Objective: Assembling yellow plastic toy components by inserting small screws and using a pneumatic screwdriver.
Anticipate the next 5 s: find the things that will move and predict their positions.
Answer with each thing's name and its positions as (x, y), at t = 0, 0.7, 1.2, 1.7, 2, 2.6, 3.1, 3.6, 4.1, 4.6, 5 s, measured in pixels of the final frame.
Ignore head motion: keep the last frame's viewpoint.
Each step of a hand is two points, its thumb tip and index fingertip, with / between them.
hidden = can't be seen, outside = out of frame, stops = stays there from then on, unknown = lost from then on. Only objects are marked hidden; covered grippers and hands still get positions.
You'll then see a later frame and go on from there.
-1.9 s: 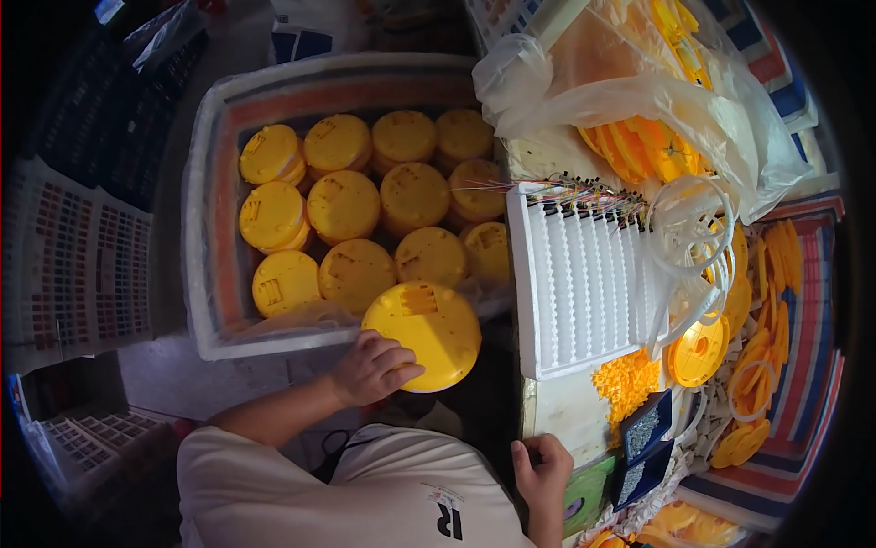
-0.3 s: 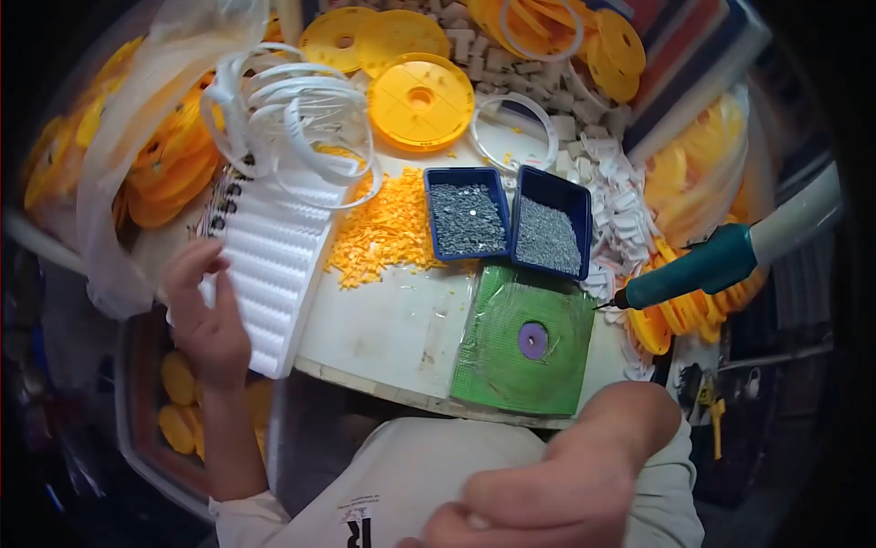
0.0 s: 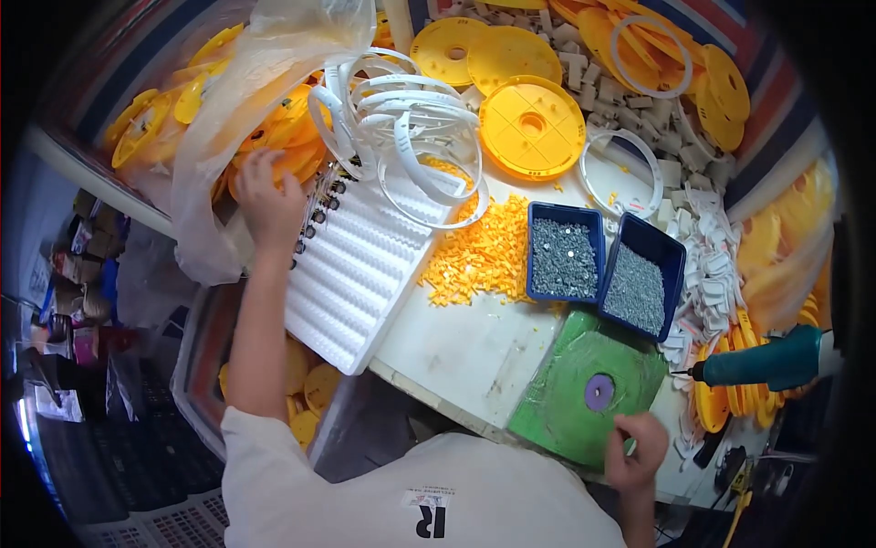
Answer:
yellow toy base with wiring and battery compartment: hidden hidden (260, 161) (560, 443) (596, 397) (622, 389) (596, 398) (582, 395) (589, 399) (591, 396) (569, 352)
left hand: (290, 170)/(287, 155) (239, 121)/(227, 116) (171, 187)/(187, 182) (543, 383)/(547, 381) (493, 280)/(494, 266) (514, 382)/(534, 357) (533, 380)/(550, 368) (522, 384)/(531, 370) (530, 379)/(537, 364) (547, 380)/(545, 361) (555, 377)/(559, 353)
right hand: (614, 437)/(617, 428) (565, 434)/(567, 428) (559, 435)/(560, 427) (605, 423)/(588, 402) (660, 389)/(659, 377) (536, 398)/(541, 371) (605, 413)/(617, 399) (583, 399)/(598, 375) (545, 400)/(554, 377) (549, 401)/(556, 372) (597, 388)/(602, 361)

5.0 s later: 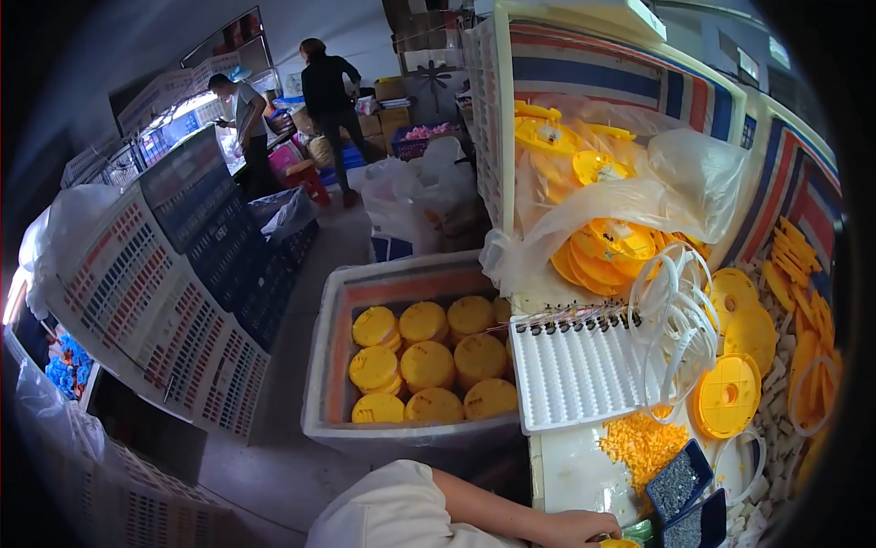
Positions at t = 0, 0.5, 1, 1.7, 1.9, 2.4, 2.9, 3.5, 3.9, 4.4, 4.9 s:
yellow toy base with wiring and battery compartment: (619, 544) (619, 542) hidden hidden hidden hidden outside outside stops
left hand: outside/(611, 541) (600, 543)/(615, 537) (595, 538)/(611, 532) (604, 540)/(617, 534) (608, 545)/(618, 542) (604, 547)/(616, 541) (575, 540)/(589, 535) (579, 527)/(595, 526) (582, 526)/(600, 525) (578, 535)/(595, 533) (575, 540)/(599, 538)

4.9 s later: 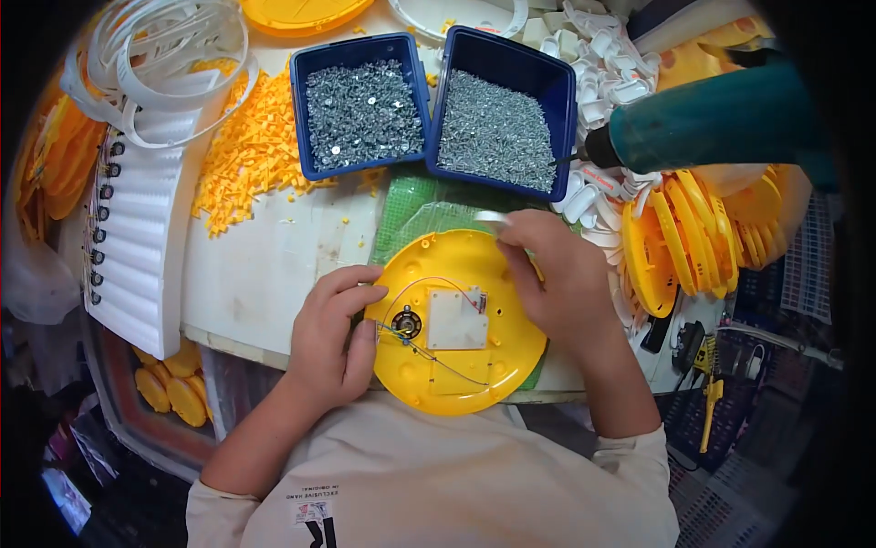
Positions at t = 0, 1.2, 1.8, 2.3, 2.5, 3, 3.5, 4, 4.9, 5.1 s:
yellow toy base with wiring and battery compartment: (456, 322) (459, 309) (475, 262) stops
yellow round cover with center hole: hidden (746, 249) (724, 229) (760, 384) (688, 425) (483, 416) (389, 461) (397, 427) (401, 387) (406, 384)
white plastic ring: (458, 11) (458, 11) (458, 11) outside outside (270, 367) (394, 442) (396, 422) (408, 394) (410, 394)
left hand: (364, 323)/(375, 290) (357, 287)/(378, 261) (306, 230)/(314, 193) (382, 35)/(401, 30) (410, 13)/(424, 12) (105, 412)/(87, 410) (282, 480)/(265, 370) (290, 401)/(333, 345) (247, 355)/(328, 310) (241, 360)/(328, 315)
right hand: (507, 253)/(503, 229) (560, 309)/(577, 286) (709, 250)/(727, 228) (752, 447)/(750, 387) (716, 465)/(665, 405) (561, 305)/(477, 308) (408, 350)/(379, 364) (483, 397)/(475, 343) (500, 329)/(491, 279) (504, 324)/(498, 279)

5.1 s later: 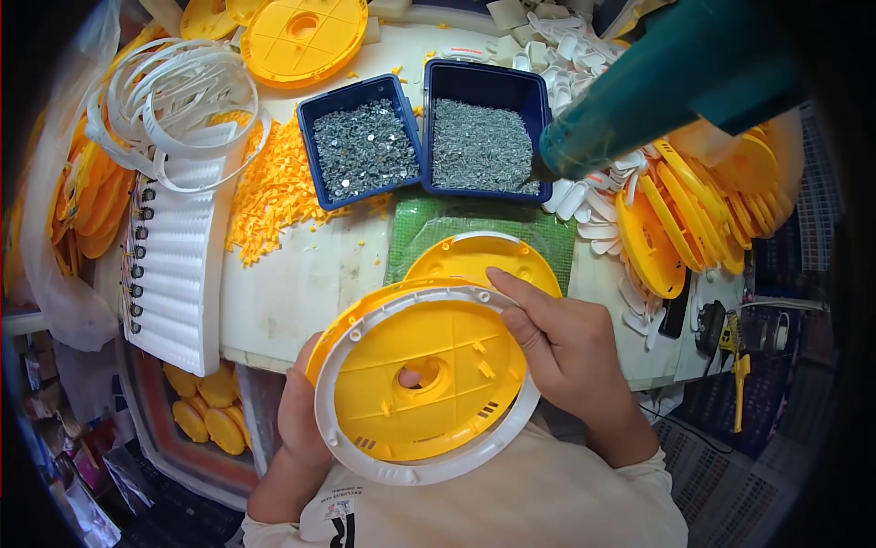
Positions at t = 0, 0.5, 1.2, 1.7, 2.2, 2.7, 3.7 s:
yellow toy base with wiring and battery compartment: (482, 260) (482, 260) (482, 260) (461, 292) (440, 323) (456, 324) (495, 325)
small white oval label insert: (486, 236) (486, 236) (486, 236) (486, 236) (486, 236) (496, 256) (522, 309)
yellow round cover with center hole: (419, 371) (432, 361) (432, 339) (528, 356) (497, 332) (467, 327) (503, 378)
white plastic ring: (427, 385) (430, 364) (436, 341) (528, 354) hidden hidden hidden
left hand: (276, 363)/(352, 325) (331, 375)/(333, 315) (316, 308)/(341, 304) (386, 312)/(401, 275) (396, 319)/(396, 281) (400, 320)/(410, 284) (438, 395)/(424, 324)
right hand: (508, 317)/(498, 277) (516, 337)/(508, 305) (537, 341)/(519, 296) (523, 363)/(498, 292) (523, 362)/(540, 319) (495, 351)/(502, 307) (586, 337)/(543, 292)

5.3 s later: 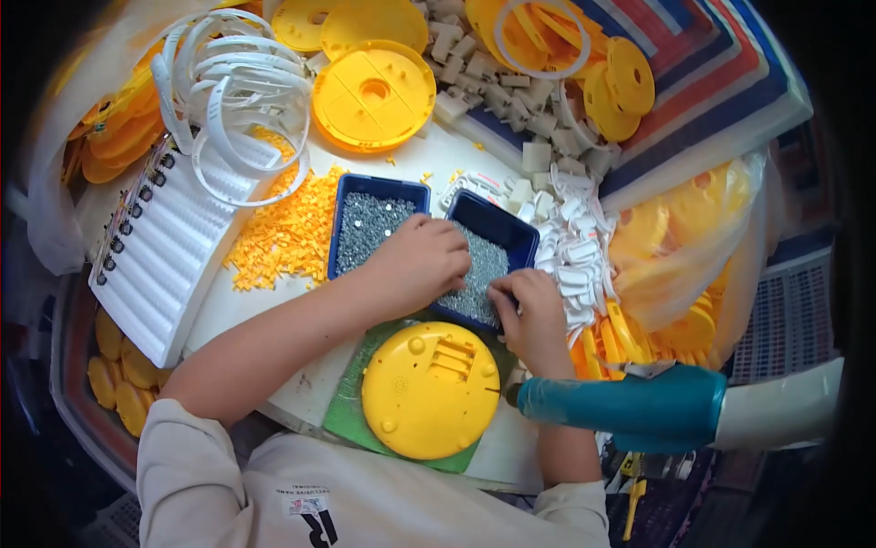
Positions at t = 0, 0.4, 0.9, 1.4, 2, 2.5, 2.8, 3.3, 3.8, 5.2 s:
left hand: (458, 286)/(457, 273) (456, 278)/(456, 272) (447, 289)/(450, 281) (411, 342)/(419, 334) (387, 405)/(397, 394) (452, 274)/(452, 266) (454, 280)/(452, 270) (447, 298)/(447, 290) (415, 310)/(423, 305) (422, 304)/(440, 294)
right hand: (494, 298)/(500, 293) (495, 388)/(494, 380) (467, 399)/(468, 394) (487, 392)/(489, 383) (490, 286)/(493, 281) (506, 296)/(505, 285) (493, 288)/(496, 284) (497, 337)/(497, 336) (502, 353)/(497, 339) (510, 417)/(515, 408)

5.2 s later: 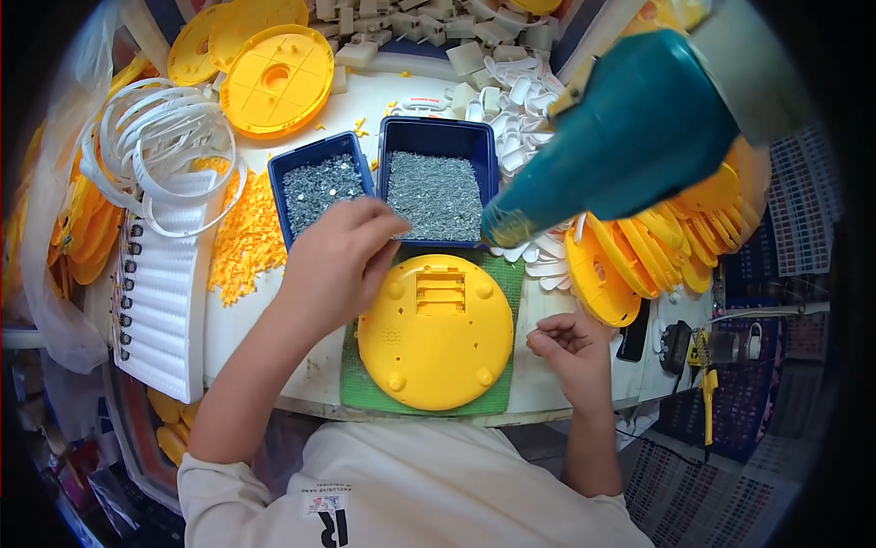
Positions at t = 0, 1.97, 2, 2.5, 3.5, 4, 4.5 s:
teal pneumatic screwdriver: (616, 140) (616, 140) (616, 140) (616, 140) (616, 140) (642, 188) (614, 314)
left hand: (388, 249)/(402, 231) (433, 230)/(433, 208) (439, 218)/(441, 202) (431, 204)/(422, 197) (395, 402)/(391, 395) (395, 375)/(387, 332) (410, 313)/(393, 259)
right hand: (537, 338)/(540, 326) (480, 191)/(485, 185) (479, 193)/(484, 187) (512, 257)/(514, 248) (520, 363)/(538, 342) (736, 274)/(564, 149) (637, 335)/(529, 262)

